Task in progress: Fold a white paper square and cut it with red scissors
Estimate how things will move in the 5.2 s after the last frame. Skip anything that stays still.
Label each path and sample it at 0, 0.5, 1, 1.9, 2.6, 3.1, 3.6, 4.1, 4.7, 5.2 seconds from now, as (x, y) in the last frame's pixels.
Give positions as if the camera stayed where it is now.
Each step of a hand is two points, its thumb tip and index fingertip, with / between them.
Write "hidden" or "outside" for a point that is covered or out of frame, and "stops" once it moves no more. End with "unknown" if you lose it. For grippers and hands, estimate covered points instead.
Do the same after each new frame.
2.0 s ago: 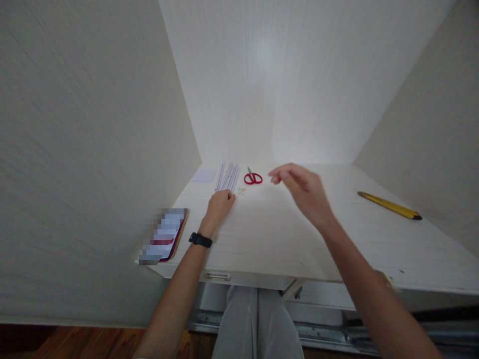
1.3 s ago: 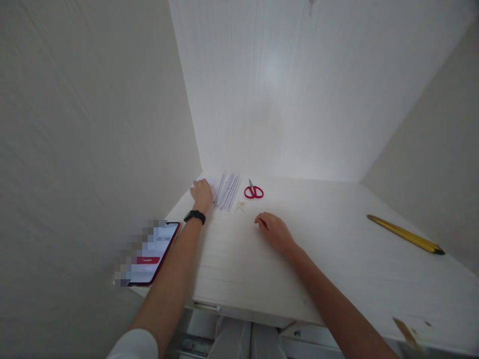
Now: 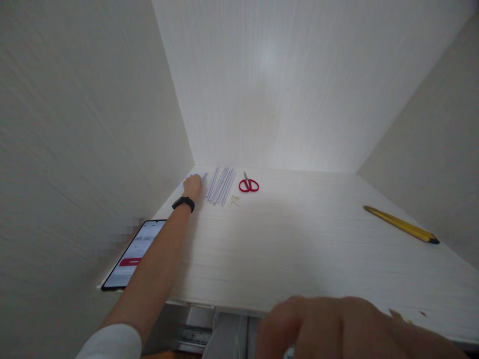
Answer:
white paper square: (199, 178) (199, 177) (222, 172) (257, 213) (252, 203) (250, 200) (257, 197) (257, 197) (256, 200) (252, 199)
left hand: (197, 182)/(198, 183) (194, 177)/(191, 174) (212, 174)/(215, 173) (250, 209)/(248, 202) (249, 206)/(248, 203) (246, 201)/(246, 201) (247, 205)/(249, 204) (247, 205)/(249, 203) (250, 208)/(253, 207) (249, 206)/(254, 203)

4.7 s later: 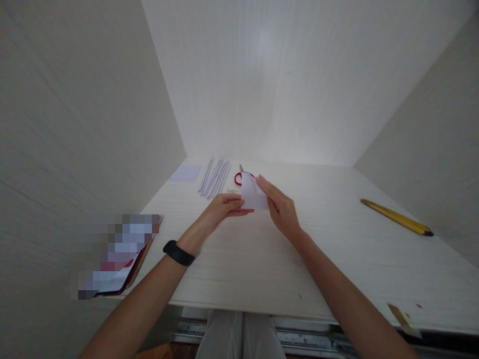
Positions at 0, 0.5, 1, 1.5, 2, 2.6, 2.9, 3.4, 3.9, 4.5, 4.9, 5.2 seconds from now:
left hand: (248, 203)/(251, 201) (246, 201)/(252, 197) (246, 200)/(249, 198) (249, 201)/(252, 200) (249, 205)/(253, 204) (251, 208)/(249, 206) (251, 209)/(248, 210) stops
right hand: (269, 196)/(257, 178) (259, 204)/(246, 187) (255, 207)/(244, 189) (258, 196)/(256, 182) (254, 198)/(252, 196) (258, 197)/(255, 196) (257, 197)/(254, 196) (254, 201)/(254, 199) stops

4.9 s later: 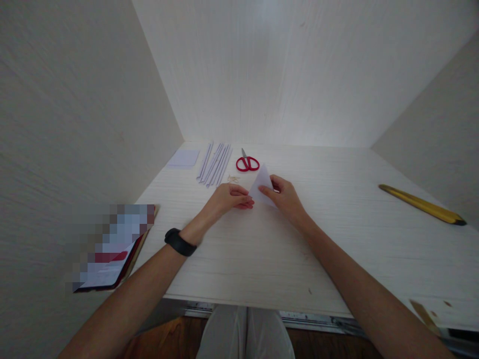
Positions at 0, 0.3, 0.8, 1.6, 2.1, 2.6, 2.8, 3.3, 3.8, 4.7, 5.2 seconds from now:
white paper square: (260, 185) (260, 185) (261, 185) (259, 184) (253, 176) (252, 175) (252, 175) (251, 175) (251, 176) (260, 192) (258, 190)
left hand: (253, 199)/(250, 197) (253, 198)/(251, 199) (252, 197)/(250, 198) (250, 193)/(248, 194) (246, 186)/(244, 188) (245, 185)/(243, 186) (246, 185)/(243, 187) (245, 186)/(244, 188) (243, 184)/(242, 186) (249, 188)/(247, 190) (249, 183)/(243, 185)
right hand: (260, 187)/(261, 187) (259, 187)/(261, 187) (259, 187)/(263, 190) (258, 185)/(260, 187) (261, 184)/(263, 188) (266, 178)/(263, 189) (265, 178)/(262, 190) (264, 181)/(263, 189) (263, 184)/(262, 191) (261, 185)/(260, 181) (264, 179)/(261, 181)

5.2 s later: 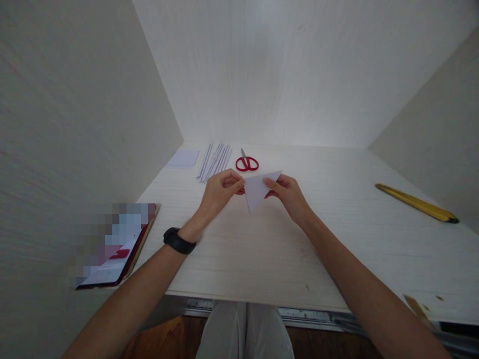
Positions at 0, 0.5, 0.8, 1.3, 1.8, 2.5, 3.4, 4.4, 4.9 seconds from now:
white paper square: (257, 189) (255, 187) (254, 187) (253, 191) (254, 200) (256, 209) (260, 202) stops
left hand: (248, 182)/(243, 184) (247, 181)/(242, 183) (246, 181)/(241, 183) (246, 183)/(242, 185) (249, 190)/(246, 191) (254, 197)/(252, 199) (251, 201)/(247, 202) (251, 208)/(252, 203) (256, 209)/(255, 208)
right hand: (263, 179)/(260, 181) (269, 174)/(266, 182) (270, 175)/(272, 181) (271, 175)/(271, 180) (260, 188)/(260, 192) (256, 192)/(256, 196) (262, 186)/(264, 189) stops

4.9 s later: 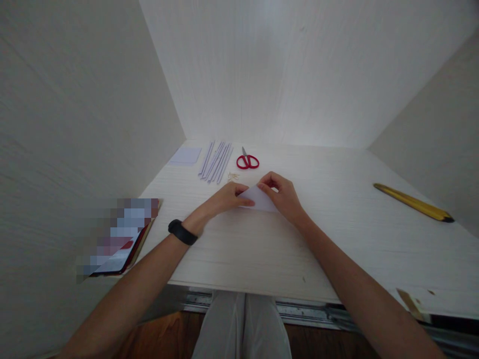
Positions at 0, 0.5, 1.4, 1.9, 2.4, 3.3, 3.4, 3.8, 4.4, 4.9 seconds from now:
white paper square: (259, 198) (259, 198) (259, 198) (259, 201) (258, 201) (254, 203) (254, 203) (252, 204) (246, 194) (245, 192)
left hand: (255, 205)/(254, 204) (255, 205)/(253, 202) (254, 206)/(254, 201) (256, 213)/(256, 203) (257, 204)/(253, 203) (253, 195)/(251, 196) (253, 194)/(251, 197) (253, 195)/(249, 195) (246, 185)/(241, 186) (247, 184)/(240, 185)

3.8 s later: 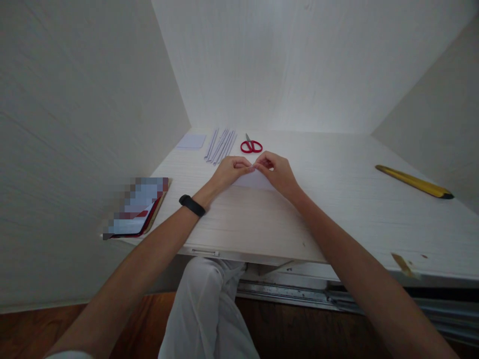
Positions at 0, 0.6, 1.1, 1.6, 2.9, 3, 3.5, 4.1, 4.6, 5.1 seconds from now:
white paper square: (254, 179) (249, 171) (249, 169) (253, 175) (253, 180) (253, 179) (253, 181) (254, 179) (249, 173) (248, 166)
left hand: (256, 170)/(252, 172) (249, 161)/(244, 164) (250, 160)/(244, 162) (251, 170)/(248, 167) (257, 166)/(249, 172) (257, 165)/(248, 171) (257, 167)/(251, 173) (253, 164)/(249, 168) (251, 161)/(246, 165) (250, 154)/(242, 160)
right hand: (253, 166)/(256, 168) (256, 167)/(258, 169) (260, 164)/(263, 168) (267, 162)/(270, 164) (252, 165)/(259, 169) (251, 165)/(260, 170) (255, 163)/(260, 167) (254, 168)/(260, 171) stops

